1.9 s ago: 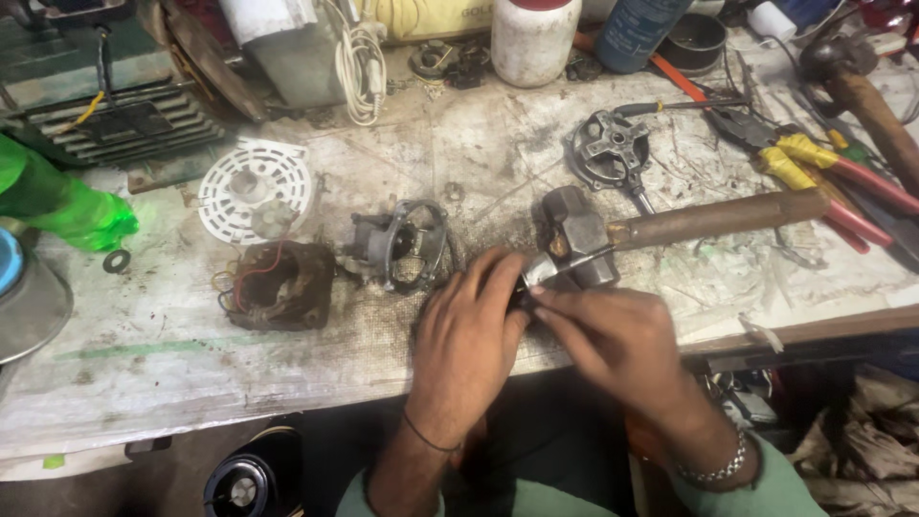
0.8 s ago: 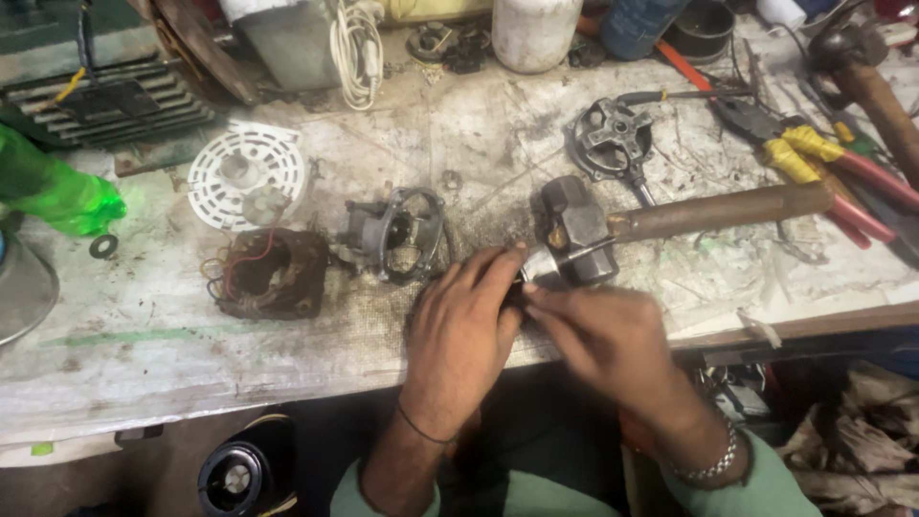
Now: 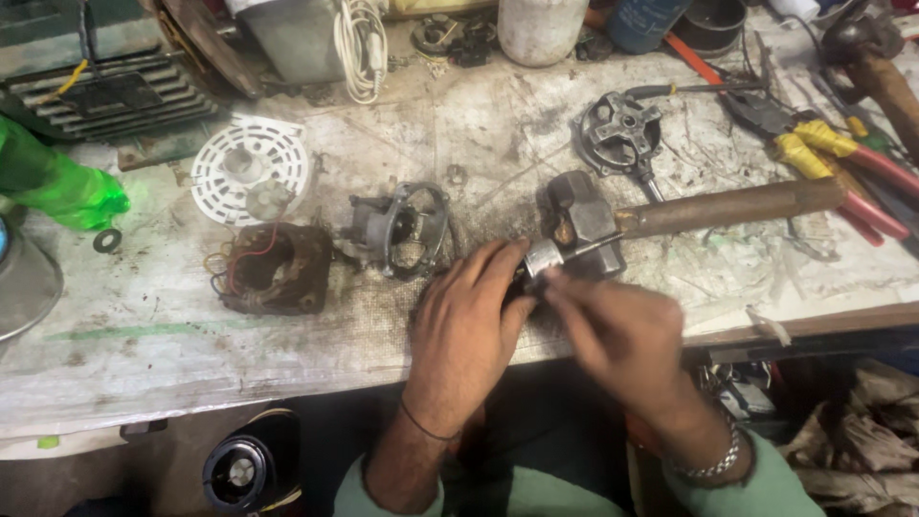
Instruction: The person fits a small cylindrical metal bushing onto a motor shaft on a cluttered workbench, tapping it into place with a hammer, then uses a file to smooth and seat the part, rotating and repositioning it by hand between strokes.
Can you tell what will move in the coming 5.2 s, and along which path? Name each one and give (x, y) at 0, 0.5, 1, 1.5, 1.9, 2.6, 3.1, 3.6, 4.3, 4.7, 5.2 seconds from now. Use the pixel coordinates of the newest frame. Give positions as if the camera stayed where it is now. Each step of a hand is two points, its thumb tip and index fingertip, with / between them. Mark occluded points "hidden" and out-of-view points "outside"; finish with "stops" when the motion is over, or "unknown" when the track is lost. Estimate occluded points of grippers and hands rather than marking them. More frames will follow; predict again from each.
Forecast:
motor rotor with steel shaft and cylindrical metal bushing: (541, 260) (547, 275) (562, 283) (539, 249) (517, 228) (509, 224) (520, 252) (548, 239) (610, 206) (621, 215) (610, 222)
left hand: (528, 303)/(518, 240) (542, 313)/(525, 250) (552, 321)/(539, 258) (522, 287)/(510, 225) (501, 271)/(494, 213) (503, 262)/(493, 201) (519, 281)/(504, 221) (534, 275)/(526, 223) (591, 248)/(581, 193) (608, 254)/(594, 197) (595, 259)/(589, 204)
right hand: (553, 296)/(552, 275) (566, 287)/(563, 262) (577, 307)/(577, 281) (534, 263)/(543, 241) (508, 229)/(515, 207) (511, 200)/(519, 186) (533, 222)/(539, 205) (553, 231)/(560, 214) (609, 210)/(613, 188) (630, 214)/(634, 192) (620, 210)/(625, 194)

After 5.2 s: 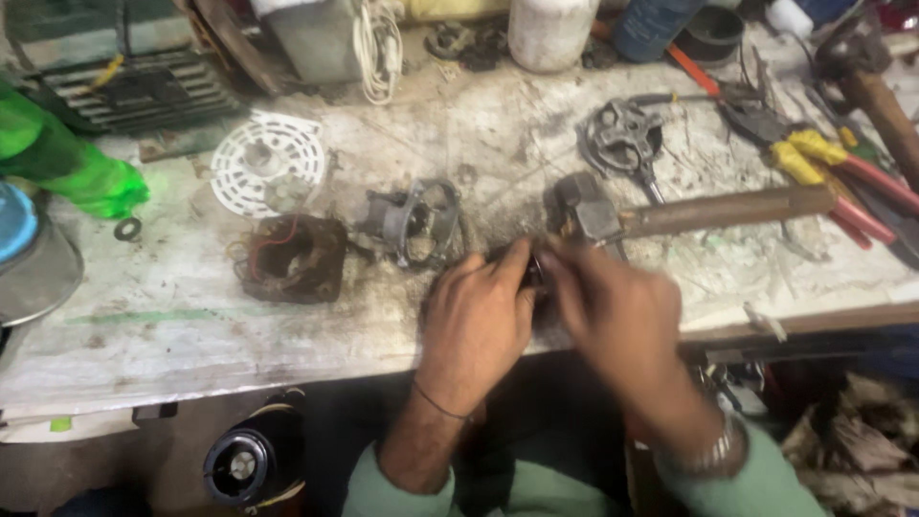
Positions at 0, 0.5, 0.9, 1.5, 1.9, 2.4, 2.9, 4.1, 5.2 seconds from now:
motor rotor with steel shaft and cylindrical metal bushing: (538, 263) (532, 247) (516, 232) (495, 217) (499, 207) (514, 197) (535, 185) (526, 202) (505, 229)
left hand: (527, 296)/(523, 244) (529, 275)/(517, 225) (517, 262)/(503, 212) (485, 245)/(489, 194) (499, 233)/(489, 187) (510, 227)/(500, 179) (529, 220)/(515, 176) (520, 242)/(504, 194) (496, 259)/(488, 206)
right hand: (545, 253)/(551, 238) (542, 235)/(551, 223) (533, 225)/(542, 210) (499, 204)/(509, 193) (511, 197)/(516, 184) (526, 187)/(533, 174) (542, 183)/(549, 168) (526, 197)/(531, 179) (513, 215)/(519, 204)

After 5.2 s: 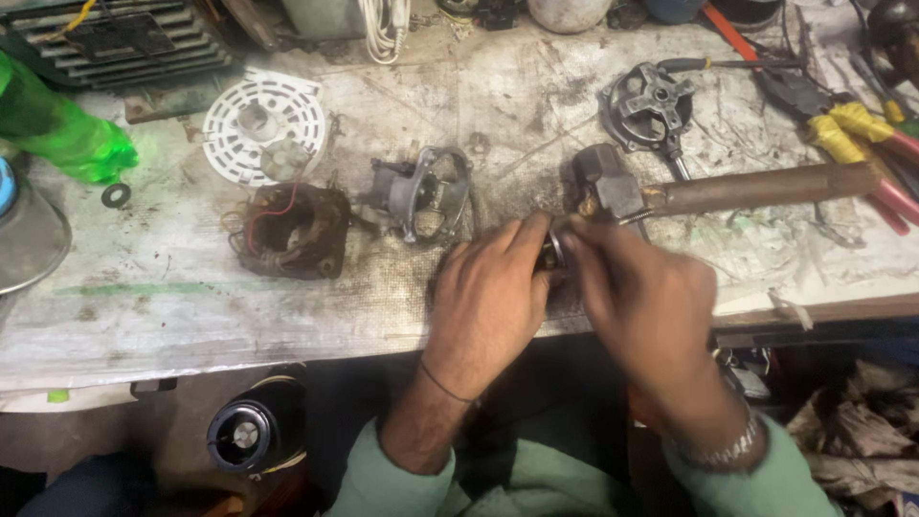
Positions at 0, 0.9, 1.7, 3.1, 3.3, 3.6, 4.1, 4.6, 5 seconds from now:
left hand: (543, 276)/(535, 216) (546, 280)/(534, 218) (546, 280)/(537, 219) (534, 285)/(535, 233) (531, 276)/(534, 221) (537, 274)/(539, 216) (543, 259)/(541, 203) (544, 255)/(545, 200) (537, 260)/(538, 218)

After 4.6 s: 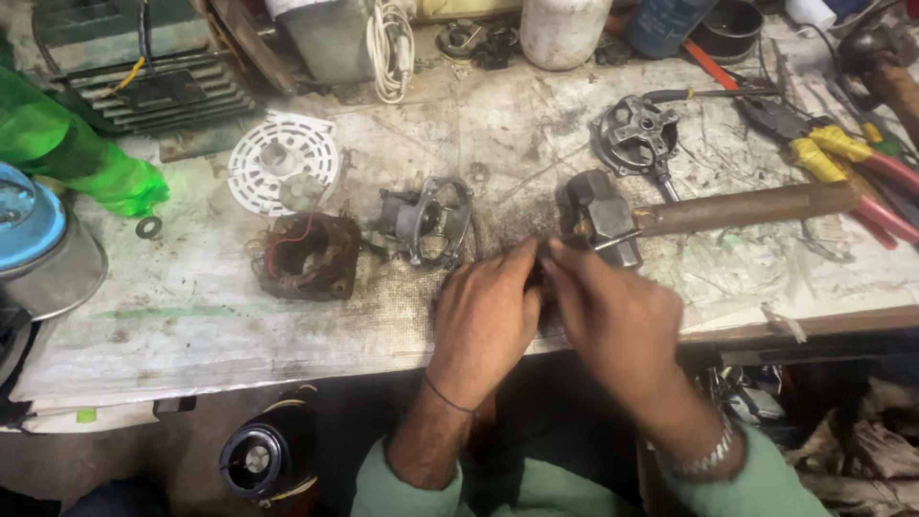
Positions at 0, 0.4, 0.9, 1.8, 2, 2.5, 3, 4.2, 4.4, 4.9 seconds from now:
left hand: (534, 290)/(533, 238) (527, 295)/(527, 255) (537, 294)/(529, 243) (520, 303)/(524, 254) (514, 300)/(518, 250) (538, 301)/(529, 250) (543, 301)/(530, 253) (525, 307)/(521, 278) (529, 303)/(525, 251) (533, 303)/(530, 260)
right hand: (549, 267)/(558, 246) (547, 270)/(553, 252) (548, 277)/(555, 255) (542, 270)/(550, 255) (540, 274)/(550, 256) (549, 266)/(559, 252) (547, 245)/(559, 240) (542, 257)/(554, 249) (544, 269)/(554, 251) (545, 266)/(557, 250)

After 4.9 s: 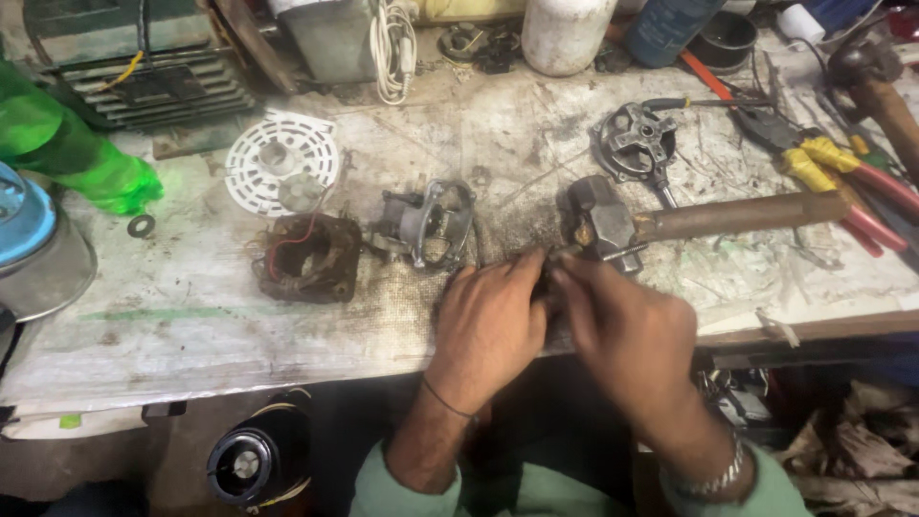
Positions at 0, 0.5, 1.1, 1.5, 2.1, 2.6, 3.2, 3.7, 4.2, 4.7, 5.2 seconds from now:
left hand: (538, 301)/(535, 259) (549, 303)/(529, 253) (538, 301)/(527, 280) (535, 305)/(530, 281) (535, 304)/(528, 279) (542, 298)/(537, 257) (555, 299)/(541, 258) (553, 298)/(540, 256) (547, 293)/(541, 244) (545, 295)/(539, 247) (548, 293)/(542, 257)
right hand: (552, 263)/(563, 249) (550, 240)/(558, 235) (548, 251)/(560, 249) (548, 260)/(559, 253) (550, 255)/(562, 248) (556, 265)/(567, 252) (565, 260)/(575, 253) (563, 250)/(573, 242) stops

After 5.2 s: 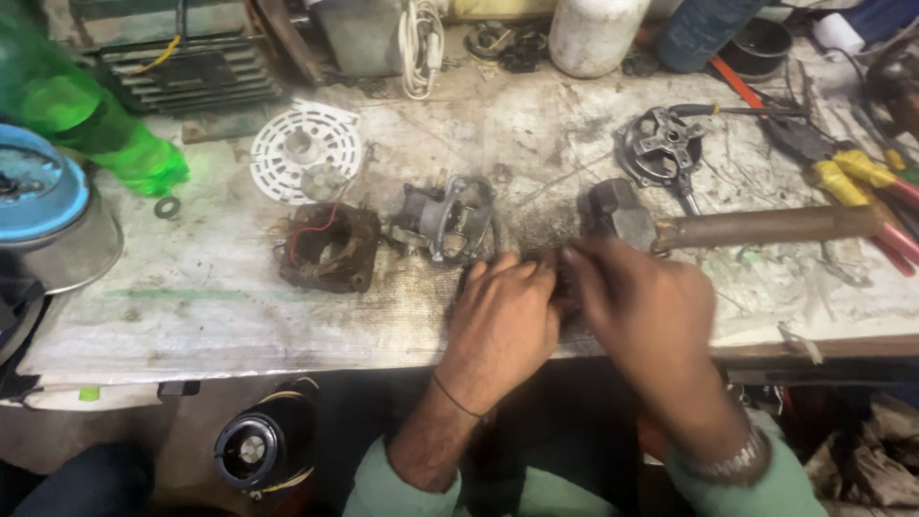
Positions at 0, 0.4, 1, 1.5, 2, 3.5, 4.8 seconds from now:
motor rotor with steel shaft and cylindrical metal bushing: (561, 277) (571, 276) (571, 273) (585, 265) (582, 270) (562, 281) (580, 275)
left hand: (553, 306)/(549, 270) (563, 311)/(551, 244) (565, 306)/(557, 266) (566, 301)/(559, 253) (566, 305)/(557, 262) (554, 310)/(545, 276) (561, 308)/(554, 262)
right hand: (575, 264)/(584, 255) (585, 284)/(592, 267) (582, 268)/(594, 254) (582, 272)/(590, 251) (583, 272)/(593, 254) (569, 268)/(581, 256) (575, 288)/(584, 268)

